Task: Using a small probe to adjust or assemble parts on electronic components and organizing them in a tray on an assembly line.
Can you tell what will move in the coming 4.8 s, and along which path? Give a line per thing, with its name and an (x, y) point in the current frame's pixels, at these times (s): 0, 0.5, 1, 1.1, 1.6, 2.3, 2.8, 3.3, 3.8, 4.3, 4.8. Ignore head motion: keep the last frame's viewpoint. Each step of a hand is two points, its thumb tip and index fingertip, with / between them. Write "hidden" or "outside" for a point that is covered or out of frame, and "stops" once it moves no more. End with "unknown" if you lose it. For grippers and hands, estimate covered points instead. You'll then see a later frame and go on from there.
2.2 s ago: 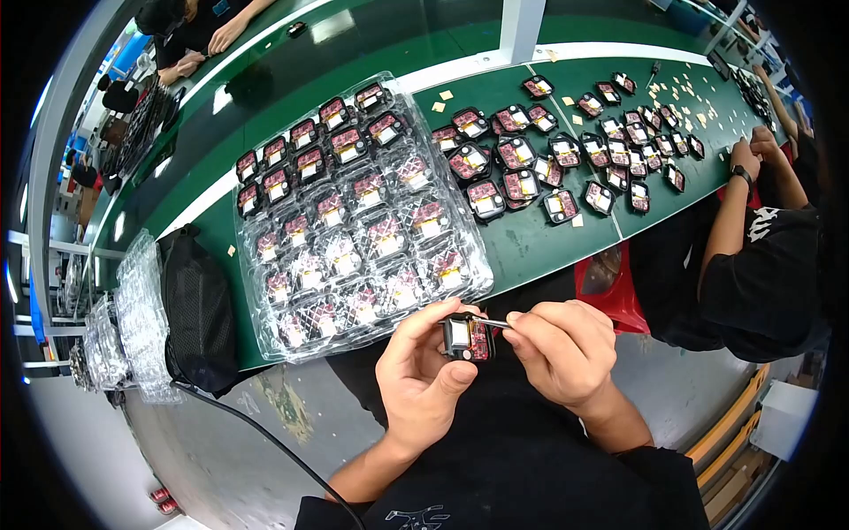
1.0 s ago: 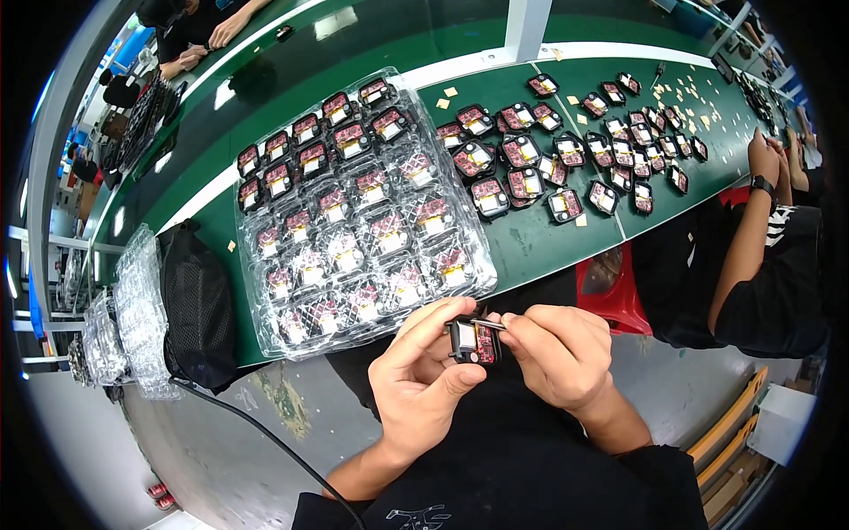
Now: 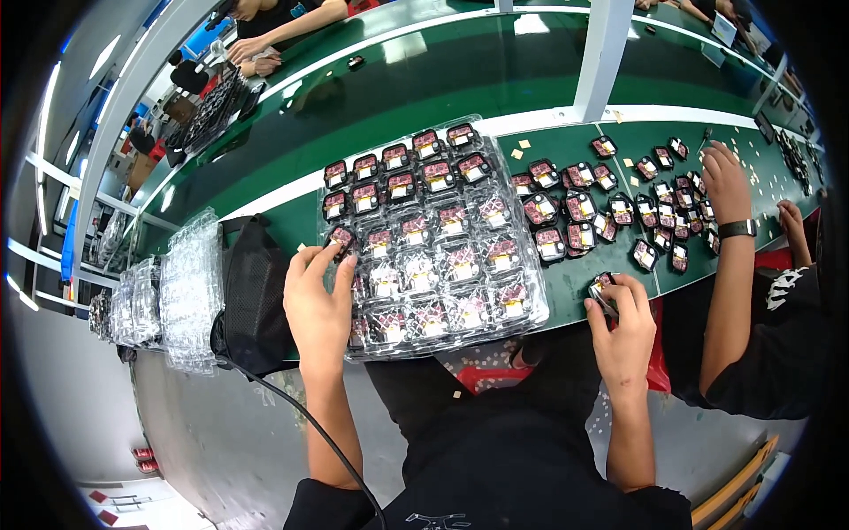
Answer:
metal tweezers: (606, 299) (599, 322) (574, 382) (559, 401) (551, 368) (525, 359) (523, 356) (581, 292) (587, 271) (591, 298) (565, 395)
black watch case with red circuit board: (604, 290) (593, 303) (555, 345) (540, 357) (511, 370) (505, 366) (507, 363) (461, 365) (359, 244) (375, 230) (378, 232)
black watch case with red circuit board: (580, 236) (580, 236) (580, 236) (580, 236) (580, 236) (580, 236) (580, 236) (580, 236) (585, 275) (591, 279) (532, 351)
left hand: (350, 261)/(333, 249) (347, 257)/(333, 244) (413, 306)/(388, 266) (478, 383)/(472, 311) (519, 398)/(495, 350) (499, 400)/(480, 330) (503, 393)/(488, 334) (455, 408)/(425, 334) (368, 255)/(353, 242) (389, 258)/(372, 230) (531, 391)/(516, 311)
right hand: (594, 301)/(608, 293) (579, 321)/(596, 310) (533, 376)/(568, 348) (518, 393)/(559, 359) (514, 402)/(531, 356) (536, 367)/(542, 353) (535, 364)/(541, 353) (579, 302)/(584, 283) (577, 285)/(595, 273) (576, 296)/(595, 278) (522, 395)/(549, 346)

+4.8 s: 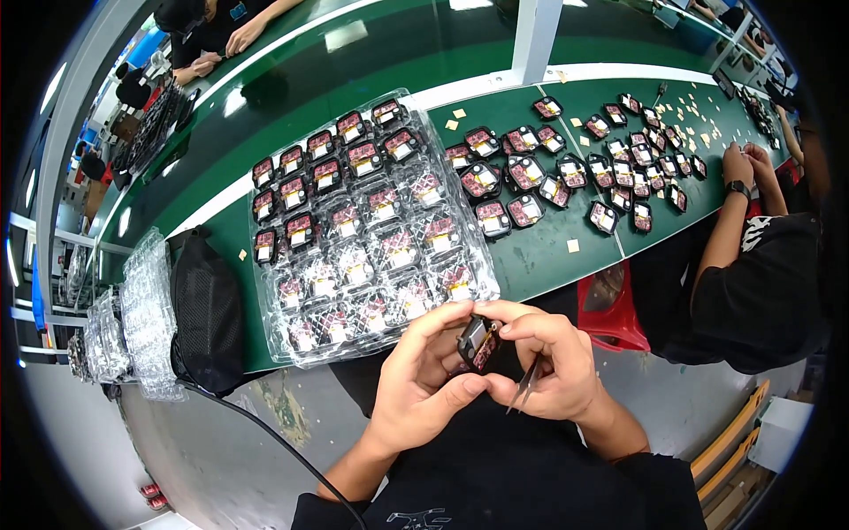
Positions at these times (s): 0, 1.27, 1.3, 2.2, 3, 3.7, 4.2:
metal tweezers: (527, 382) (484, 337) (485, 337) (484, 336) (485, 338) (483, 338) (512, 248)
black watch case with red circuit board: (478, 343) (454, 355) (454, 355) (454, 355) (456, 355) (456, 356) (375, 328)
left hand: (487, 383)/(459, 297) (474, 390)/(439, 326) (473, 390)/(438, 326) (474, 387)/(440, 319) (473, 385)/(447, 321) (473, 386)/(444, 322) (409, 351)/(356, 309)
right hand: (480, 386)/(501, 331) (503, 346)/(501, 330) (501, 347)/(502, 331) (503, 345)/(501, 329) (507, 346)/(505, 329) (509, 348)/(499, 329) (516, 262)/(514, 237)

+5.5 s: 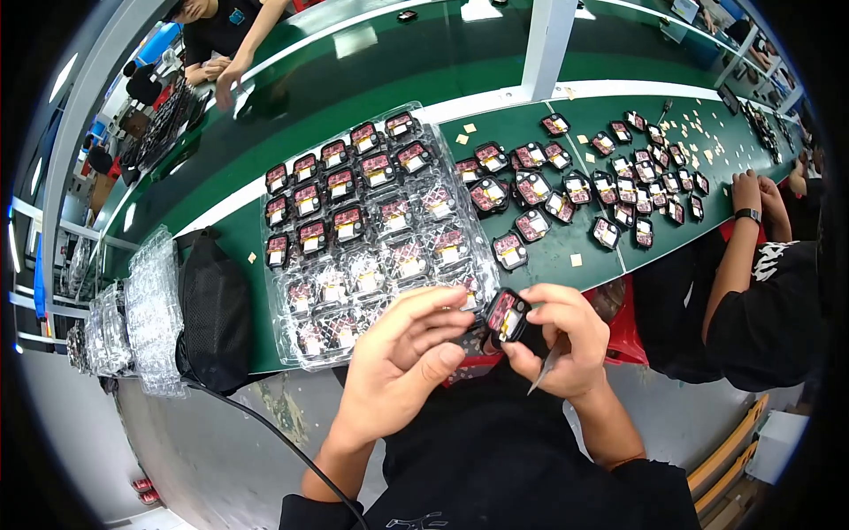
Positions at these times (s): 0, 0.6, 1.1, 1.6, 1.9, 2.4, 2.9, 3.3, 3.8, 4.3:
metal tweezers: (545, 368) (537, 412) (506, 358) (498, 351) (496, 352) (488, 357) (524, 275) (524, 289) (543, 294) (559, 321)
black watch case with red circuit board: (505, 314) (480, 385) (458, 356) (474, 365) (477, 367) (470, 371) (400, 288) (391, 211) stops
black watch case with red circuit board: (509, 250) (509, 250) (509, 250) (509, 250) (509, 250) (509, 250) (509, 250) (520, 270) (537, 267) hidden
left hand: (460, 347)/(455, 286) (456, 386)/(502, 358) (442, 382)/(445, 313) (478, 400)/(454, 333) (479, 397)/(454, 331) (480, 405)/(451, 344) (419, 303)/(383, 284) (403, 221)/(384, 211) (444, 271)/(432, 225) (504, 343)/(522, 317)
right hand: (504, 342)/(530, 312) (499, 378)/(513, 358) (508, 361)/(506, 332) (519, 361)/(516, 345) (507, 360)/(514, 349) (511, 363)/(509, 354) (516, 283)/(528, 261) (512, 295)/(531, 280) (536, 290)/(551, 269) (528, 347)/(529, 340)

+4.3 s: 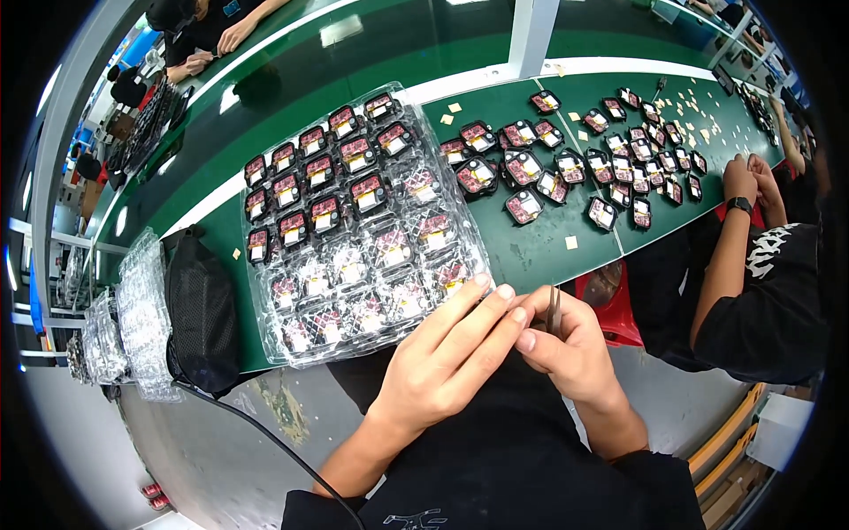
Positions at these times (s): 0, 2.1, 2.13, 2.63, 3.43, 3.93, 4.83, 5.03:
metal tweezers: (553, 310) (498, 330) (498, 330) (506, 333) (496, 326) (535, 228) (527, 262) (571, 287)
black watch case with red circuit board: hidden (474, 347) (473, 346) (477, 345) (481, 339) (423, 277) (413, 175) (419, 175)
black watch case with red circuit board: (524, 207) (524, 207) (524, 207) (524, 207) (524, 207) (525, 207) (522, 240) (543, 245)
left hand: (495, 334)/(513, 307) (494, 383)/(469, 310) (493, 382)/(467, 309) (493, 379)/(470, 305) (496, 371)/(468, 303) (443, 292)/(404, 248) (427, 203)/(416, 175) (438, 227)/(447, 181)
right hand: (521, 339)/(521, 331) (505, 335)/(518, 327) (505, 335)/(517, 326) (511, 337)/(524, 325) (502, 335)/(514, 325) (517, 243)/(535, 217) (517, 256)/(535, 233) (528, 271)/(558, 237)

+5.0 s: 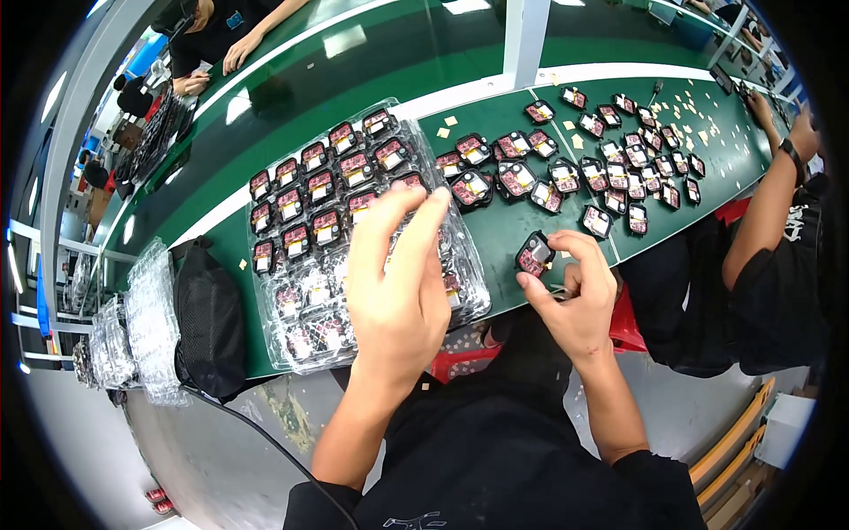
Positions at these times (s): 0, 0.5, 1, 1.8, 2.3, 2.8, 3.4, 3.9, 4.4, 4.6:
metal tweezers: (564, 294) (560, 395) (516, 347) (501, 341) (497, 344) (504, 343) (505, 344) (499, 340) (591, 249) (585, 259)
black watch case with red circuit board: (535, 254) (495, 362) (481, 359) (480, 357) (478, 361) (481, 359) (483, 360) (483, 355) (419, 265) (426, 241)
black watch case with red circuit board: (596, 223) (596, 223) (596, 223) (596, 223) (596, 223) (596, 223) (596, 223) (596, 223) (586, 239) (578, 253)
left hand: (430, 239)/(435, 196) (478, 384)/(500, 319) (493, 397)/(473, 333) (490, 401)/(462, 326) (489, 398)/(463, 328) (494, 397)/(468, 325) (494, 397)/(471, 326) (494, 392)/(465, 325) (436, 281)/(420, 258) (433, 254)/(417, 238)
right hand: (522, 280)/(550, 246) (495, 397)/(525, 341) (517, 357)/(521, 338) (515, 348)/(518, 333) (502, 351)/(515, 335) (510, 350)/(522, 332) (508, 350)/(522, 333) (510, 342)/(520, 329) (575, 254)/(598, 239) (564, 264)/(587, 251)

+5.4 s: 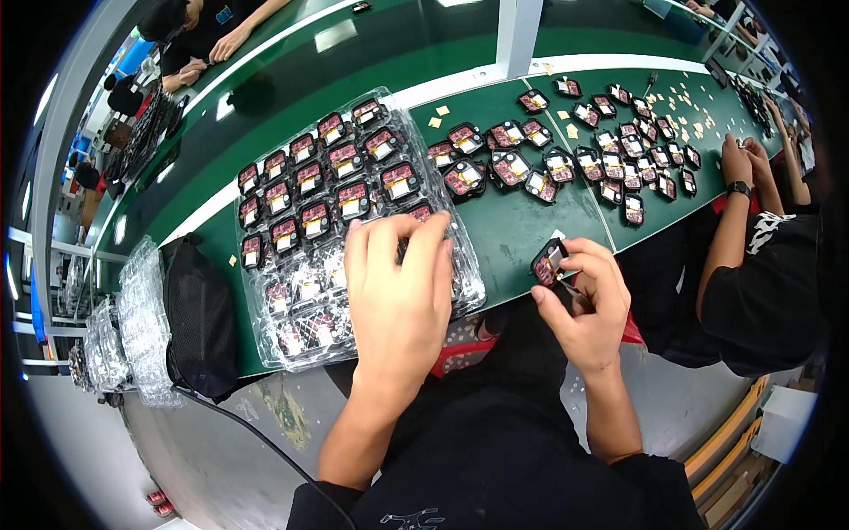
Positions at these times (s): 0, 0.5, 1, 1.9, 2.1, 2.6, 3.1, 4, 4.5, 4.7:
metal tweezers: (573, 290) (549, 358) (514, 333) (511, 335) (511, 335) (511, 333) (510, 336) (514, 331) (505, 333) (508, 336)
black watch case with red circuit board: (550, 262) (499, 344) (490, 345) (491, 350) (491, 349) hidden hidden (487, 348) stops
left hand: (439, 254)/(437, 227) (499, 384)/(498, 306) (499, 391)/(474, 321) stops
right hand: (539, 291)/(565, 264) (503, 385)/(530, 324) (519, 342)/(525, 321) (517, 340)/(519, 324) (517, 340)/(520, 325) (520, 336)/(523, 323) (517, 338)/(521, 327) (518, 337)/(532, 322) (517, 343)/(524, 325) (512, 344)/(524, 326)

